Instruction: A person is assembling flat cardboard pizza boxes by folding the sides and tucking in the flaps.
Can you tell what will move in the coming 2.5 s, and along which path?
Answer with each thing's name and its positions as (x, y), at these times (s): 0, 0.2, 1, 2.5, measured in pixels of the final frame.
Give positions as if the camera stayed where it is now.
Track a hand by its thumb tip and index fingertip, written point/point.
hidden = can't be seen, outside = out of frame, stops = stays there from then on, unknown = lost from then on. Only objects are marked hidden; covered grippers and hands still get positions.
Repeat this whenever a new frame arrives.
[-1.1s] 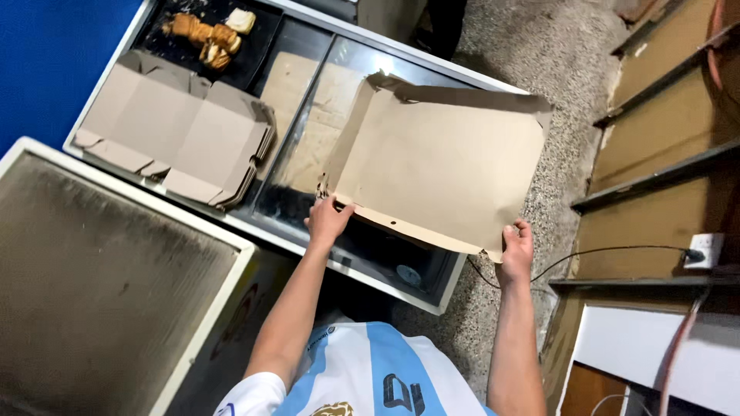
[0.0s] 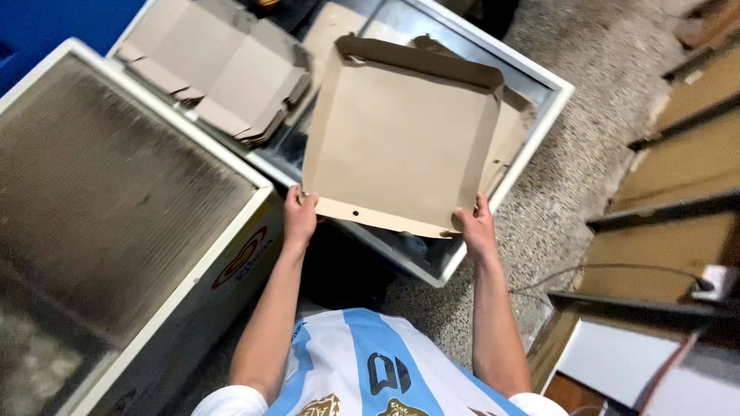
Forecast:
brown cardboard pizza box tray: (402, 139) (305, 152) (107, 232) (88, 223)
left hand: (318, 193)/(305, 184) (240, 225)/(221, 221) (106, 308)/(95, 311) (177, 228)/(178, 241)
right hand: (454, 211)/(465, 185) (377, 201)/(381, 174) (207, 244)/(185, 233) (196, 221)/(188, 219)

